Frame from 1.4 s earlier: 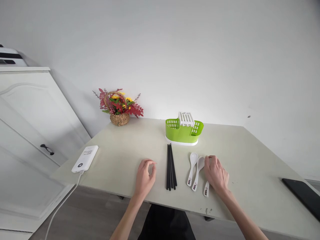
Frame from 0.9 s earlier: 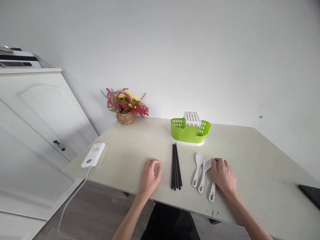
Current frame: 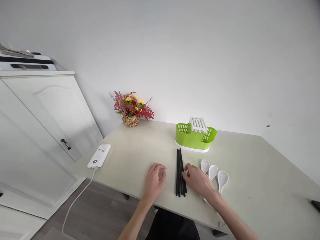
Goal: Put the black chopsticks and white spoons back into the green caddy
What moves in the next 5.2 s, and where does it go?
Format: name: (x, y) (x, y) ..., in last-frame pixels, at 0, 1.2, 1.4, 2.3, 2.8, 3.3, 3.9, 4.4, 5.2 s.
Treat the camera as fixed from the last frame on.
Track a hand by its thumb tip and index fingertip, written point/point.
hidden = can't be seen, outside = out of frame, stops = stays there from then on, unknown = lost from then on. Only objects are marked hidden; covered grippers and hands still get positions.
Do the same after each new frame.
pair of black chopsticks: (183, 173) (182, 171) (183, 170) (182, 171) hidden hidden (193, 144) (195, 146) (195, 167)
left hand: (164, 170)/(167, 171) (148, 140)/(149, 136) (156, 152)/(159, 153) (155, 154)/(157, 155) (155, 155)/(157, 155) (154, 155)/(157, 155) (155, 154)/(158, 154) (156, 153)/(158, 154) (195, 144)/(195, 149)
right hand: (186, 173)/(186, 172) (184, 169)/(184, 170) (180, 169)/(183, 165) (178, 165)/(181, 163) unknown

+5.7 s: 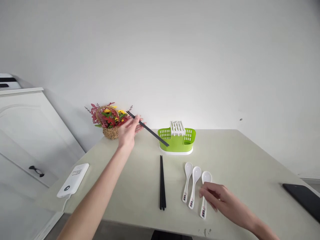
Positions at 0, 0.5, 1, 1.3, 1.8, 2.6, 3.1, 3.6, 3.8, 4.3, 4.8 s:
pair of black chopsticks: (147, 129) (166, 124) (167, 126) stops
pair of black chopsticks: (162, 183) (162, 183) (162, 183) (162, 183) (162, 183) (159, 182) (158, 182) (143, 168) (144, 165) (144, 152) (140, 155)
left hand: (141, 115)/(140, 117) (170, 112)/(168, 114) (172, 118)/(170, 119) (173, 117)/(171, 119) (157, 123)/(156, 125) (159, 170)/(157, 174) (157, 169)/(155, 172) (144, 166)/(145, 170) (145, 163)/(146, 166) (145, 152)/(145, 151) (140, 155)/(141, 153)
right hand: (200, 188)/(206, 203) (219, 186)/(219, 197) (219, 185)/(219, 196) (218, 184)/(219, 195) (219, 186)/(219, 194) (221, 186)/(220, 193) (223, 187)/(221, 192) (224, 190)/(222, 193) stops

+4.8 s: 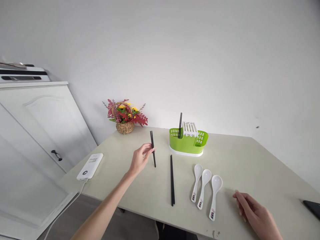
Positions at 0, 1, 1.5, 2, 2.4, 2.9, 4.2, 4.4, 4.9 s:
pair of black chopsticks: (153, 149) (172, 162) (176, 161) (165, 114) (178, 123) (179, 125) stops
pair of black chopsticks: (172, 180) (172, 180) (172, 180) (172, 180) (172, 180) (172, 180) (172, 167) (176, 176) (173, 177)
left hand: (154, 148)/(154, 147) (171, 155)/(171, 153) (172, 150)/(173, 152) (166, 109)/(163, 111) (182, 120)/(178, 121) (181, 123)/(179, 124) (173, 159)/(174, 160) (175, 166)/(175, 164) (169, 165)/(171, 165)
right hand: (236, 195)/(232, 198) (184, 179)/(176, 182) (187, 179)/(184, 185) (230, 177)/(229, 174) (228, 184)/(227, 181) (228, 182)/(227, 181) (203, 189)/(200, 182) (182, 187)/(177, 194) (180, 189)/(175, 189)

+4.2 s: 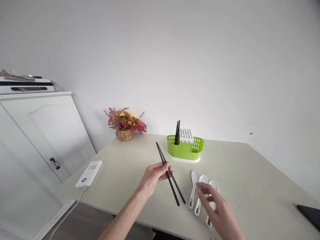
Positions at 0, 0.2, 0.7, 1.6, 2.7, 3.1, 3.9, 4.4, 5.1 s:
pair of black chopsticks: (169, 173) (173, 182) (170, 183) (161, 124) (175, 131) stops
white spoon: (213, 199) (213, 199) (213, 199) (213, 199) (213, 199) (213, 199) (215, 206) (201, 148) (174, 141)
left hand: (169, 165)/(171, 166) (171, 172)/(172, 170) (167, 171)/(169, 172) (163, 121)/(162, 122) (179, 130)/(176, 132) (168, 131)/(168, 133) (162, 188)/(163, 198) (160, 189)/(161, 200) (159, 191)/(161, 201)
right hand: (199, 195)/(197, 189) (179, 193)/(175, 201) (177, 195)/(173, 196) (228, 199)/(225, 199) unknown

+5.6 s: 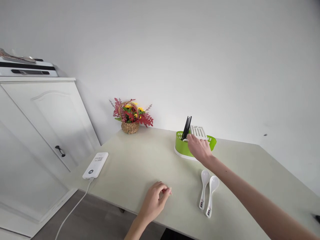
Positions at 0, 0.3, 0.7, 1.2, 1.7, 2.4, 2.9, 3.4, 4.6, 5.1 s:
white spoon: (211, 194) (211, 194) (211, 194) (208, 196) (205, 200) (182, 127) (182, 133) stops
white spoon: (204, 187) (204, 187) (204, 187) (204, 187) (204, 187) (204, 187) (204, 187) (204, 187) (182, 118) (178, 127)
left hand: (170, 189)/(170, 199) (170, 189)/(169, 199) (171, 188)/(170, 197) (176, 185)/(174, 194) (214, 192)/(209, 197) (183, 124)/(180, 123) (183, 133)/(184, 133) unknown
right hand: (192, 141)/(189, 140) (195, 145)/(191, 142) (216, 179)/(212, 169) (219, 179)/(214, 181) (230, 197)/(218, 192) (238, 195)/(232, 194) (236, 193)/(233, 194) stops

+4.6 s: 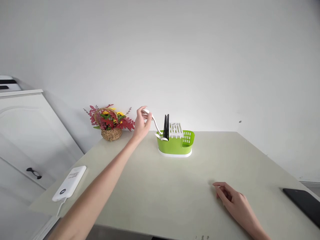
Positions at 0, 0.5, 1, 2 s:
pair of black chopsticks: (168, 128) (168, 128) (168, 128) (177, 127)
pair of black chopsticks: (166, 128) (166, 128) (166, 128) (175, 128)
pair of black chopsticks: (165, 128) (165, 128) (165, 128) (174, 128)
white spoon: (165, 139) (165, 139) (165, 139) (178, 140)
white spoon: (158, 136) (158, 136) (158, 136) (171, 137)
white spoon: (154, 120) (157, 129) (156, 133) (167, 133)
green utensil caddy: (175, 143) (175, 143) (175, 143) (185, 143)
left hand: (152, 114)/(148, 108) (159, 130)/(159, 127) (147, 129)/(149, 132) (156, 172)/(157, 175)
right hand: (216, 189)/(214, 189) (215, 188)/(215, 188) (216, 189)/(215, 189) (194, 150)/(196, 144)

